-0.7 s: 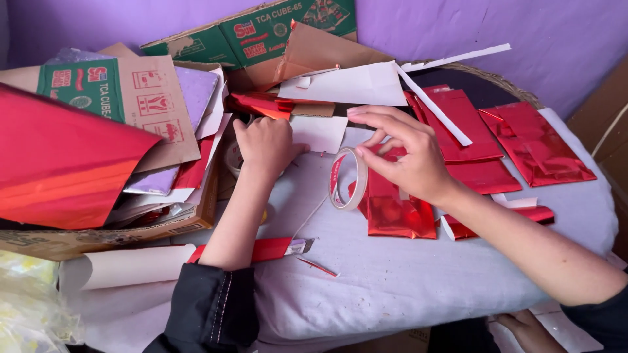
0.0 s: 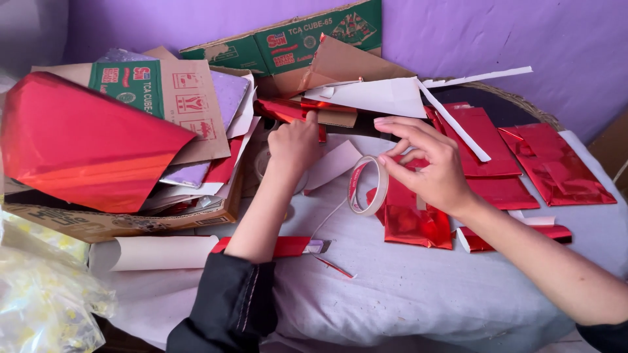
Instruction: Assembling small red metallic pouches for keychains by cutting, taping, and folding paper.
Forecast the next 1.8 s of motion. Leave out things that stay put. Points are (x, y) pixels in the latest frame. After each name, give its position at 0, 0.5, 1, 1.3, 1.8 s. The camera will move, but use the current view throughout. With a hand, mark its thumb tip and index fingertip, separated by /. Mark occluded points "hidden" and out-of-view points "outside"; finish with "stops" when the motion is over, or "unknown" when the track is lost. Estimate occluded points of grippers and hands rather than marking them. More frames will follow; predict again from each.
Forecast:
folded red foil piece: (286, 112) hidden hidden hidden (279, 134)
left hand: (321, 150)/(308, 126) (314, 135)/(308, 113) (295, 128)/(282, 120) (299, 139)/(299, 143) (276, 260)/(280, 228)

